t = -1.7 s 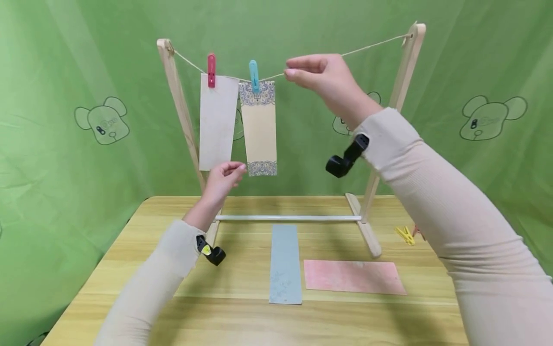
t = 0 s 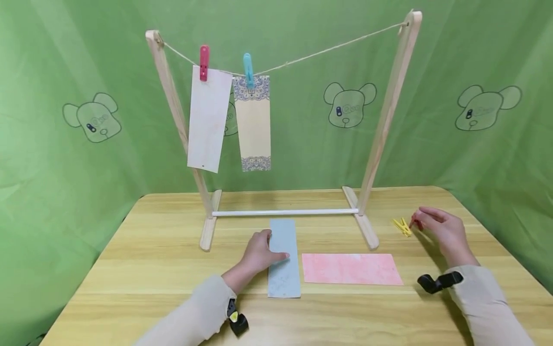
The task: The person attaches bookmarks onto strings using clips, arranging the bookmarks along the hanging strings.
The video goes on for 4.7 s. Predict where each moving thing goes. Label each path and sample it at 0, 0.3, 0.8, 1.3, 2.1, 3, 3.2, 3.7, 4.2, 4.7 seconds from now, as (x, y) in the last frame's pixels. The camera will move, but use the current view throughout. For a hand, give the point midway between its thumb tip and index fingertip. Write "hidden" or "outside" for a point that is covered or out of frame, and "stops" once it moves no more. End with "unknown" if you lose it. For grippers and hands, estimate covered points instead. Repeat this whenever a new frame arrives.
blue-gray bookmark: (283, 258) (283, 258) (281, 258) (277, 256) (275, 257) (275, 245) (277, 240) (286, 220) (292, 197) (292, 179)
red clothespin: (416, 222) (416, 221) (417, 220) (417, 221) (419, 220) (401, 185) (391, 179) (354, 154) (336, 123) (323, 98)
left hand: (292, 242) (294, 244) (293, 245) (289, 246) (282, 241) (282, 233) (283, 229) (289, 212) (292, 193) (293, 177)
right hand: (426, 211) (428, 214) (425, 219) (426, 226) (430, 225) (419, 187) (410, 181) (374, 154) (353, 119) (337, 89)

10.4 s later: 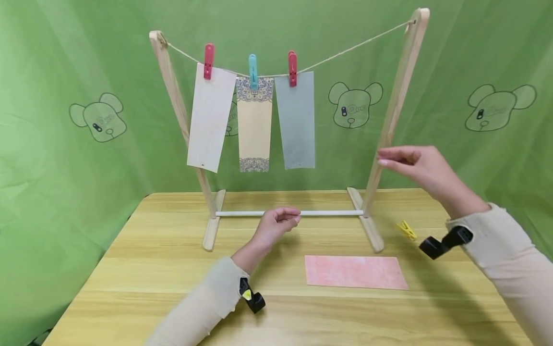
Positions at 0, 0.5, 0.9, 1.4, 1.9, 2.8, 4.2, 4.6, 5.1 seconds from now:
pink bookmark: (355, 272) (355, 272) (355, 272) (356, 273) (356, 272) (343, 275) (333, 263) (328, 240) (319, 209)
yellow clothespin: (407, 231) (407, 231) (407, 231) (405, 229) (402, 227) (403, 222) (382, 191) (367, 176) (358, 148)
left hand: (313, 216) (327, 235) (340, 245) (352, 257) (355, 265) (345, 272) (333, 251) (325, 234) (316, 208)
right hand: (391, 158) (411, 197) (417, 215) (414, 223) (411, 225) (412, 215) (394, 183) (381, 167) (371, 140)

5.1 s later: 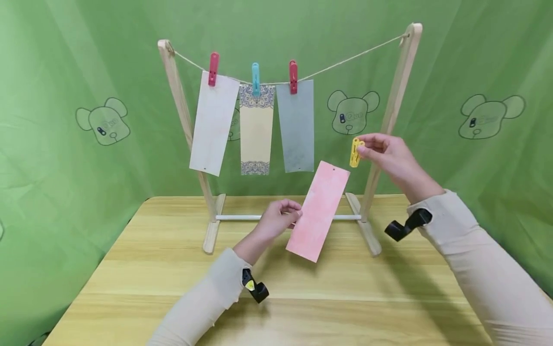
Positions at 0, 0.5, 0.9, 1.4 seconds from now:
pink bookmark: (318, 211) (322, 172) (329, 155) (329, 139)
yellow clothespin: (356, 153) (354, 113) (350, 82) (352, 54)
left hand: (315, 211) (317, 180) (323, 165) (324, 152)
right hand: (368, 145) (364, 107) (361, 76) (365, 47)

